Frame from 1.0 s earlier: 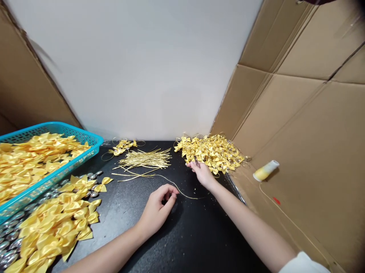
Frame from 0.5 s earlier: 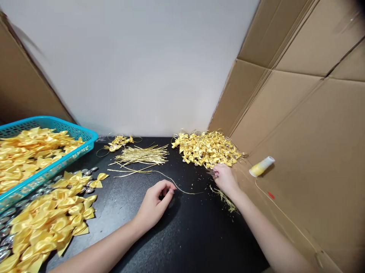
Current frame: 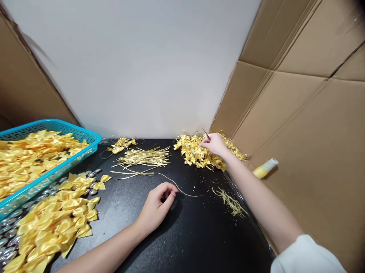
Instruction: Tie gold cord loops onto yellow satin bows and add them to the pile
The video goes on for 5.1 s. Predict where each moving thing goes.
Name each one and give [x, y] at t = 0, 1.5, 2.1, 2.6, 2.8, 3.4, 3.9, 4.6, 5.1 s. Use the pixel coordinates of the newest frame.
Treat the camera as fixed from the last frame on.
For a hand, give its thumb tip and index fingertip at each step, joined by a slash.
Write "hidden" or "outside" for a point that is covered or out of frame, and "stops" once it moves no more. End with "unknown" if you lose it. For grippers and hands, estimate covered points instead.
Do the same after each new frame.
pink thread snips: [207, 136] [258, 199] stops
thin gold cord piece: [174, 184] [174, 184] [173, 182] [169, 181] [173, 184] [174, 183] [172, 186] [179, 192] [178, 191]
left hand: [175, 192]/[175, 196] [169, 193]/[172, 196] [182, 231]/[186, 236] [174, 200]/[178, 202] [163, 183]/[165, 177] [149, 170]/[151, 166] [173, 179]/[176, 180] [181, 194]/[178, 203] [179, 191]/[181, 192]
right hand: [201, 147]/[207, 146] [230, 192]/[230, 192] [157, 175]/[158, 174] [162, 173]/[163, 176] [165, 173]/[165, 177] [166, 172]/[167, 176] [170, 175]/[171, 178] [183, 187]/[182, 190] [179, 197]/[178, 200]

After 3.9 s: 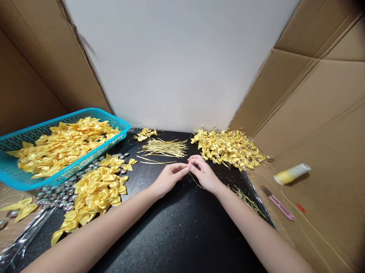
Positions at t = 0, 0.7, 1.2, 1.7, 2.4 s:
thin gold cord piece: [191, 175] [197, 182] [196, 180] [197, 180] [201, 183]
left hand: [191, 169]/[193, 171] [197, 184]/[194, 192] [196, 181]/[197, 183] [194, 177]/[195, 180] [197, 187]/[194, 192]
right hand: [188, 165]/[189, 169] [200, 178]/[199, 181] [196, 187]/[194, 189] [199, 185]/[197, 188] [196, 186]/[196, 185]

